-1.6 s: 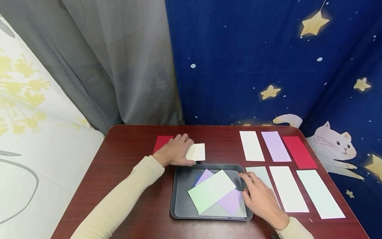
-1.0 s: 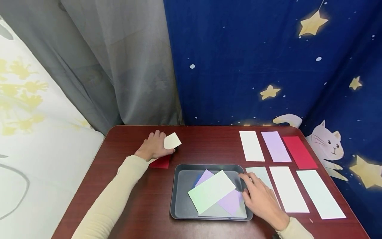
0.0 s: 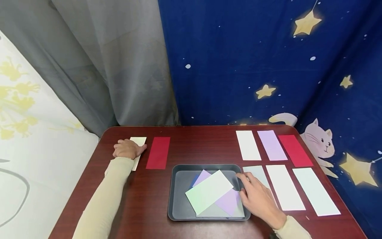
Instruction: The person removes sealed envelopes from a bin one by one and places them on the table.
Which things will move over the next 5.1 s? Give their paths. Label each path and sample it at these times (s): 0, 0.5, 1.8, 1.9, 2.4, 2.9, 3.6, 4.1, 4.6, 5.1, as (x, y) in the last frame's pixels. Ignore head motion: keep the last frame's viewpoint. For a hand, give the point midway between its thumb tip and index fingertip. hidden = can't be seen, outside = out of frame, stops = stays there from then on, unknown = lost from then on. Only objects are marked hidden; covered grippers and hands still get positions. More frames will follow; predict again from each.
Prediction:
mint green envelope: (209, 192) (209, 192) (209, 192) (209, 192) (209, 192) (212, 191) (212, 191) (211, 191) (211, 185) (211, 181)
left hand: (132, 147) (132, 146) (160, 148) (166, 150) (196, 173) (206, 190) (204, 192) (203, 190) (202, 188) (202, 185)

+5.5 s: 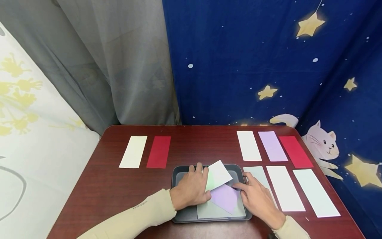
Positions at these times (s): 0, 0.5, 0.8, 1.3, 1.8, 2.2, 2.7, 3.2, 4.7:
mint green envelope: (211, 179) (204, 168) (191, 158) (167, 151) (143, 147) (130, 147) (117, 148) (112, 149) (111, 153)
left hand: (203, 184) (196, 172) (184, 163) (160, 155) (136, 151) (123, 151) (110, 151) (106, 152) (167, 154)

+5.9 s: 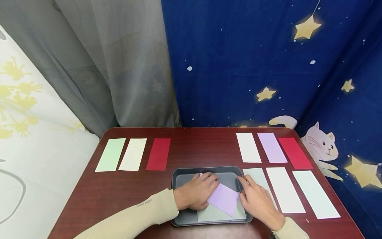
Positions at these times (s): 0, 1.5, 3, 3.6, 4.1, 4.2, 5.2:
lavender envelope: (217, 195) (214, 189) (170, 177) (138, 179) (113, 187) (108, 190) (95, 193)
left hand: (210, 193) (210, 187) (168, 175) (134, 178) (108, 185) (103, 188) (90, 192)

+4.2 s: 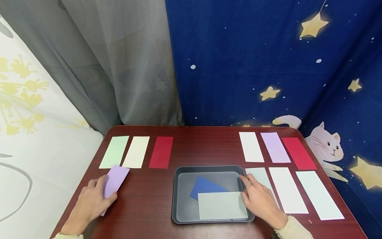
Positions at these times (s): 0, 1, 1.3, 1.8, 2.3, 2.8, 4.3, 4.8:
lavender envelope: (111, 187) (98, 190) (99, 190) (94, 194) stops
left hand: (106, 185) (93, 189) (96, 188) (118, 175) (149, 168) (182, 171) (220, 210) (217, 203)

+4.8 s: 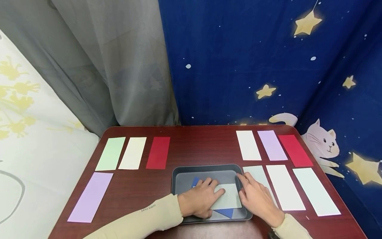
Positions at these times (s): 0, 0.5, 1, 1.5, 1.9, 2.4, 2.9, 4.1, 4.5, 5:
gray-green envelope: (219, 198) (218, 197) (217, 198) (216, 198) (215, 198) (215, 195) (210, 188) (159, 185) (136, 190) (121, 194)
left hand: (215, 202) (214, 200) (213, 201) (213, 202) (213, 202) (212, 200) (208, 191) (156, 186) (135, 191) (120, 197)

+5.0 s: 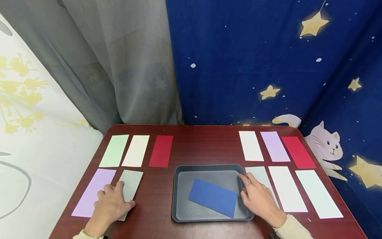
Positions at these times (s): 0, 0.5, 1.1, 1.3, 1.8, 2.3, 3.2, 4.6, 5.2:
dark blue envelope: (213, 198) (213, 198) (213, 198) (213, 198) (213, 198) (213, 198) (216, 199) (210, 186) (188, 177)
left hand: (123, 194) (120, 194) (135, 184) (149, 182) (184, 183) (202, 193) (207, 196) (203, 187) (180, 179)

